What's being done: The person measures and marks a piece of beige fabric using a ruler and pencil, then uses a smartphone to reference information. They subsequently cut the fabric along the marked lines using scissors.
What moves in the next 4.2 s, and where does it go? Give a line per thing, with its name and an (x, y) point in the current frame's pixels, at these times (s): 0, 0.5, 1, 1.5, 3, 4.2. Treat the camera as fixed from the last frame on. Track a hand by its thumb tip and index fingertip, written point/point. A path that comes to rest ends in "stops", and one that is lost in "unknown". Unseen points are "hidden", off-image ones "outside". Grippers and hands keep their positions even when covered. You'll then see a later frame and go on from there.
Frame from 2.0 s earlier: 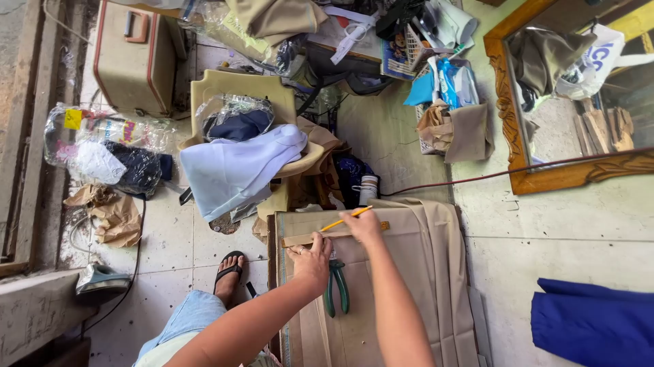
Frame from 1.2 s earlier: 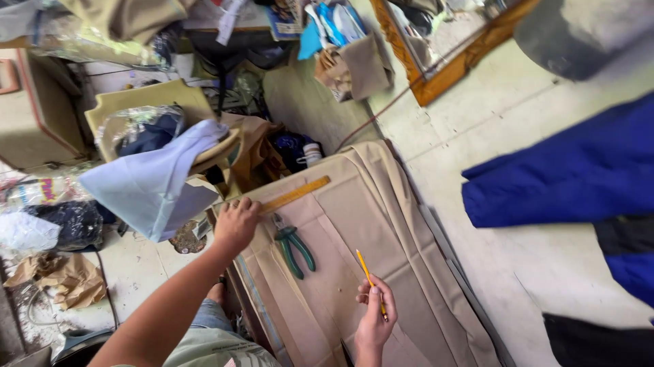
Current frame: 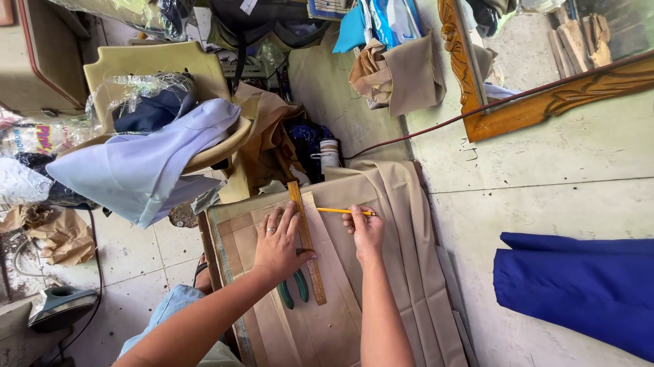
yellow pencil: (345, 212) (342, 206) (316, 170) (348, 231) (356, 284) (375, 315)
wooden ruler: (308, 243) (307, 241) (307, 242) (316, 267) (324, 264) (354, 336)
left hand: (314, 259)/(298, 216) (314, 257)/(298, 213) (314, 256)/(297, 213) (320, 285)/(303, 229) (330, 281)/(308, 224) (358, 354)/(338, 297)
right hand: (354, 206)/(351, 210) (347, 198)/(344, 202) (318, 156)/(320, 161) (358, 236)/(355, 231) (365, 293)/(358, 284) (385, 320)/(374, 317)

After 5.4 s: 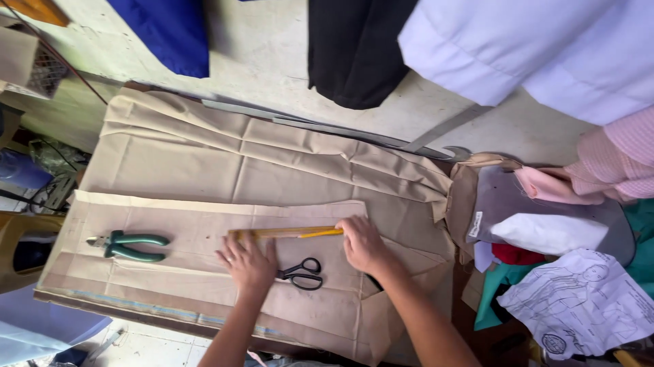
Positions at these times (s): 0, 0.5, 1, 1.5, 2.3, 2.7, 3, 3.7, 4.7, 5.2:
yellow pencil: (324, 233) (356, 238) (353, 237) (370, 233) (343, 204) (306, 204) (312, 208) (385, 198) outside outside
wooden ruler: (285, 232) (325, 235) (323, 226) (326, 225) (325, 225) (334, 224) (334, 223) (333, 221) outside (374, 321)
left hand: (274, 243)/(248, 231) (322, 263)/(312, 237) (317, 252)/(307, 225) (315, 252)/(307, 223) (323, 251)/(326, 226) (321, 253)/(326, 226) (319, 253)/(325, 226) (316, 247)/(324, 223) outside (365, 319)/(389, 324)
right hand: (345, 235)/(334, 226) (367, 239)/(363, 226) (365, 233)/(363, 223) (379, 233)/(375, 221) (363, 212)/(352, 197) (319, 202)/(307, 204) (323, 207)/(310, 209) (417, 210)/(398, 193) outside outside

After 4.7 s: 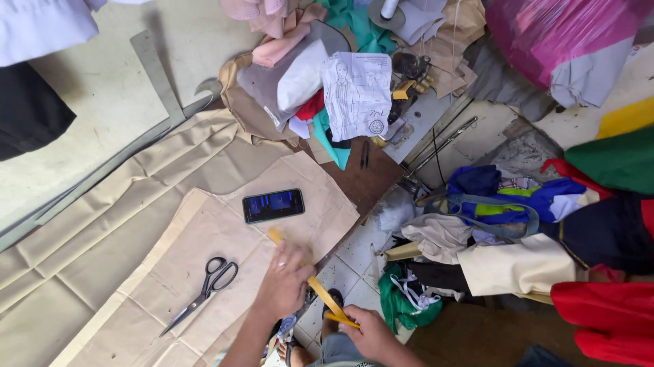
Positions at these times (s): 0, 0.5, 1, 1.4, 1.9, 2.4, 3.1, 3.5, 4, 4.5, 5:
yellow pencil: (343, 321) (335, 279) (359, 322) (351, 277) (360, 240) (348, 241) (338, 226) (344, 229) (352, 237) (318, 290) (360, 280)
wooden ruler: (311, 279) (294, 239) (298, 241) (307, 234) (307, 234) (307, 234) (307, 240) (307, 234) (308, 235) (309, 235) (304, 238)
tan paper trouser pattern: (174, 306) (174, 306) (174, 306) (174, 306) (174, 306) (196, 275) (180, 281) stops
left hand: (298, 280)/(312, 278) (287, 245)/(304, 228) (293, 263)/(315, 216) (303, 254)/(320, 204) (306, 256)/(319, 205) (306, 255)/(320, 205) (306, 256)/(315, 211) (303, 254)/(336, 206) (298, 250)/(334, 203) (304, 258)/(332, 202) (298, 265)/(302, 251)
right hand: (342, 325)/(347, 323) (332, 297)/(323, 289) (352, 328)/(352, 317) (343, 285)/(339, 276) (349, 248)/(349, 240) (342, 248)/(349, 234) (343, 239)/(341, 226) (350, 237)/(347, 227) (346, 231)/(341, 223) (320, 304)/(318, 289) (366, 292)/(361, 290)

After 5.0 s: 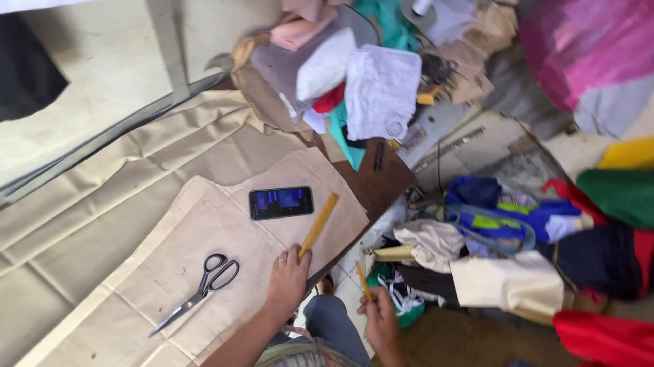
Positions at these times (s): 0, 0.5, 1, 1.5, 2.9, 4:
yellow pencil: (366, 287) (350, 226) (330, 188) (331, 187) (350, 176) (346, 171)
wooden ruler: (310, 240) (339, 204) (312, 169) (316, 166) (272, 222) (275, 216)
black smartphone: (281, 202) (281, 202) (299, 202) (196, 231) (172, 237) (172, 237)
left hand: (302, 267)/(307, 253) (334, 222)/(336, 229) (288, 194)/(291, 185) (197, 202)/(199, 204) (291, 235)/(256, 205) (293, 228)/(254, 198)
right hand: (370, 300)/(365, 298) (345, 241)/(340, 232) (323, 205)/(315, 195) (327, 206)/(321, 195) (349, 192)/(349, 191) (344, 185)/(347, 187)

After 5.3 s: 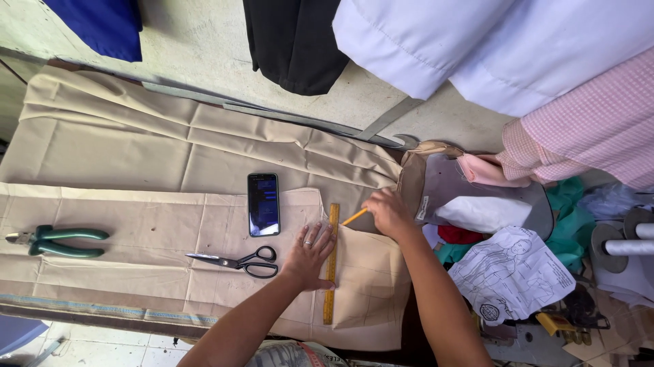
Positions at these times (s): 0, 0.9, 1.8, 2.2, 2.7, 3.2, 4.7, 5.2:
yellow pencil: (358, 215) (344, 306) (363, 290) (359, 265) (359, 265) (359, 265) (324, 294) (413, 309)
wooden ruler: (331, 263) (333, 266) (333, 266) (333, 266) (333, 266) (333, 266) (335, 260) (427, 286)
black smartphone: (264, 204) (266, 205) (266, 204) (266, 204) (266, 204) (266, 204) (256, 175) (253, 173)
left hand: (336, 290)/(335, 238) (258, 193)/(257, 175) (253, 212)/(245, 198) (245, 219)/(245, 205) (252, 210)/(255, 191) (264, 212)/(266, 195) (269, 206)/(249, 178) (229, 273)/(235, 241)
right hand: (367, 208)/(365, 209) (355, 316)/(348, 307) (364, 308)/(368, 293) (356, 287)/(364, 276) (343, 301)/(345, 287) (338, 307)/(339, 292) (331, 292)/(342, 290) (416, 314)/(432, 313)

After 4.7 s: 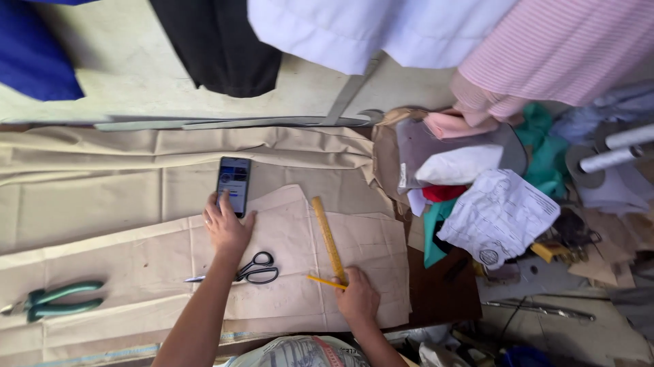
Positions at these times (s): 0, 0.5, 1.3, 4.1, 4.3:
yellow pencil: (329, 282) (418, 274) (400, 258) (310, 225) (321, 227)
wooden ruler: (331, 248) (425, 248) (417, 244) (423, 259) (423, 259)
black smartphone: (232, 187) (228, 185) (228, 185) (319, 255) (329, 256)
black-handled scissors: (238, 274) (233, 273) (258, 300) (56, 343) (76, 341)
tan paper trouser pattern: (194, 280) (194, 280) (194, 280) (140, 282) (137, 276)
left hand: (253, 213)/(225, 191) (231, 287)/(230, 255) (253, 319)/(256, 303) (102, 340)/(92, 350) (115, 329)/(105, 338)
right hand: (336, 279)/(346, 274) (421, 277)/(436, 272) (402, 276)/(405, 275) (299, 240)/(331, 227) (310, 242)/(340, 232)

